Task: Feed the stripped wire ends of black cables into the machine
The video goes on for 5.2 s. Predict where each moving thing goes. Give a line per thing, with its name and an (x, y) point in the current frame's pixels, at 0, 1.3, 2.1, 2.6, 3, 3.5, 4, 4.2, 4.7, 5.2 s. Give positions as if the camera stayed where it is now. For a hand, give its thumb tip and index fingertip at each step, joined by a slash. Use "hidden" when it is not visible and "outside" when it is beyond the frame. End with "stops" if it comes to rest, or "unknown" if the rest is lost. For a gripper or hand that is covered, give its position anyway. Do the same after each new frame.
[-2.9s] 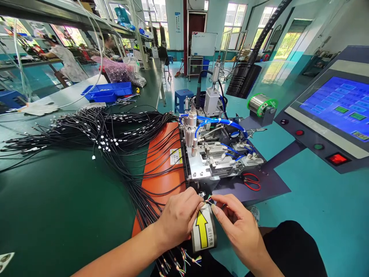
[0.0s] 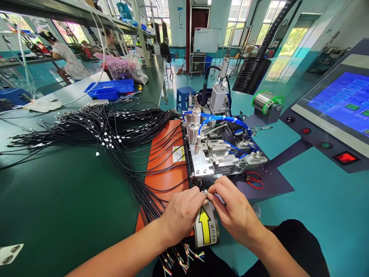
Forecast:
left hand: (205, 203)/(202, 209) (203, 200)/(202, 206) (197, 199)/(201, 200) (194, 197)/(200, 198) stops
right hand: (211, 194)/(208, 201) (214, 192)/(213, 203) (213, 190)/(212, 198) stops

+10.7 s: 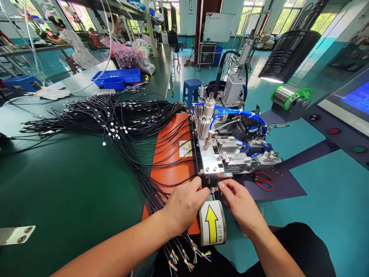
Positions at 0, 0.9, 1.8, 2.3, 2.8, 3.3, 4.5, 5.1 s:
black cable with stripped wire ends: (212, 190) (209, 191) (172, 183) stops
black cable with stripped wire ends: hidden hidden (179, 234) (169, 240) (194, 221) (219, 203) (215, 194) (216, 194)
right hand: (221, 182)/(218, 191) (218, 184)/(218, 195) (183, 232)/(186, 237) (172, 244)/(170, 245) (201, 213)/(199, 219) (222, 202)/(221, 196) (224, 198)/(221, 198) (224, 197)/(220, 200)

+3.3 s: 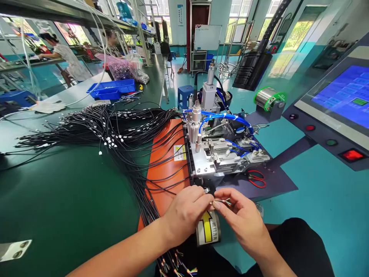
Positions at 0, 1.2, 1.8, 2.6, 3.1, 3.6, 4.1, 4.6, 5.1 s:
black cable with stripped wire ends: (212, 202) (209, 194) (209, 194) (209, 194) (209, 196) stops
left hand: (211, 206)/(212, 206) (204, 198)/(204, 202) (206, 199)/(206, 199) (206, 200)/(207, 202) (207, 203)/(203, 210) (207, 202)/(206, 205) (207, 202)/(207, 205) (207, 203)/(206, 207) (207, 204)/(206, 209)
right hand: (214, 200)/(214, 196) (217, 197)/(214, 197) (216, 196)/(213, 200) (218, 190)/(216, 196) (218, 196)/(215, 200) (227, 187)/(223, 184) (220, 192)/(214, 189) (218, 192)/(213, 192) (219, 193)/(217, 199)

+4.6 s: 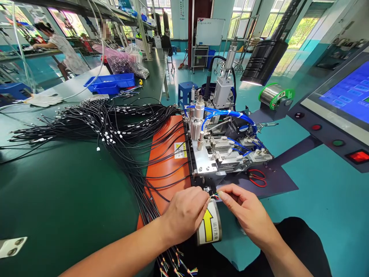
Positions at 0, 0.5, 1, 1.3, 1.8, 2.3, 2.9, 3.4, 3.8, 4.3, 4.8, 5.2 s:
black cable with stripped wire ends: (212, 196) (211, 197) (212, 197) (212, 196) (212, 196) (211, 196) (207, 190) stops
left hand: (208, 202)/(207, 207) (208, 204)/(207, 208) (209, 204)/(207, 207) (208, 202)/(207, 207) (209, 203)/(208, 207) (208, 202)/(207, 206) (201, 196)/(207, 192) (200, 194)/(206, 193) stops
right hand: (220, 192)/(215, 191) (221, 192)/(218, 199) (222, 186)/(220, 194) (224, 193)/(220, 196) (221, 192)/(217, 196) (219, 189)/(218, 195) (213, 183)/(211, 191) stops

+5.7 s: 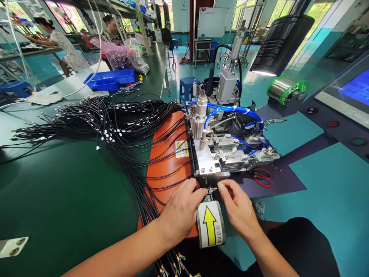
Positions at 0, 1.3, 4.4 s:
black cable with stripped wire ends: (210, 190) (209, 190) (168, 196)
left hand: (201, 198)/(209, 196) (200, 198)/(208, 197) (213, 224)/(225, 209)
right hand: (221, 185)/(217, 190) (218, 187)/(213, 189) (205, 214)/(202, 224)

